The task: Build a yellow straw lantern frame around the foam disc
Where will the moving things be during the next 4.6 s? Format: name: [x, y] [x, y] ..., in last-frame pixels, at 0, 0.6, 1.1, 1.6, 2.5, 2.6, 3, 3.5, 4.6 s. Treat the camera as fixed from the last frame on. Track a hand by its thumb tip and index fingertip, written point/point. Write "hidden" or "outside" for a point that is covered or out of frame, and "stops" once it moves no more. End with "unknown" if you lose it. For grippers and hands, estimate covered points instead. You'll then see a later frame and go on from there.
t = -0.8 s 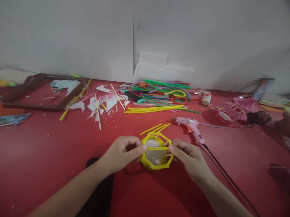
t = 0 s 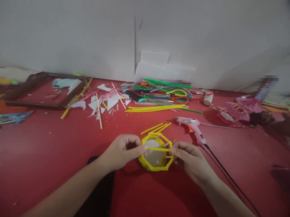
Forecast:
yellow octagonal lantern frame with foam disc: [156, 154] [156, 153] [156, 153] [155, 150] [155, 156] [155, 157] [156, 157] [156, 160] [157, 162]
yellow straw crossbar: [159, 149] [159, 149] [159, 148] [159, 146] [156, 156] [157, 157] [158, 157] [159, 160] [160, 162]
short yellow straw: [164, 128] [164, 128] [164, 128] [164, 128] [164, 128] [164, 128] [164, 128] [164, 128] [158, 145]
left hand: [150, 150]/[141, 156] [149, 149]/[140, 155] [149, 148]/[139, 154] [150, 144]/[134, 144] [139, 137]/[141, 133] [141, 138]/[141, 136] [145, 155]/[144, 132] [153, 187]/[150, 137] [148, 148]/[146, 154]
right hand: [170, 147]/[173, 157] [170, 146]/[174, 156] [171, 145]/[174, 155] [160, 171]/[166, 136] [169, 152]/[169, 135] [169, 151]/[169, 135] [181, 142]/[180, 135] [177, 128]/[172, 128] [169, 142]/[167, 146]

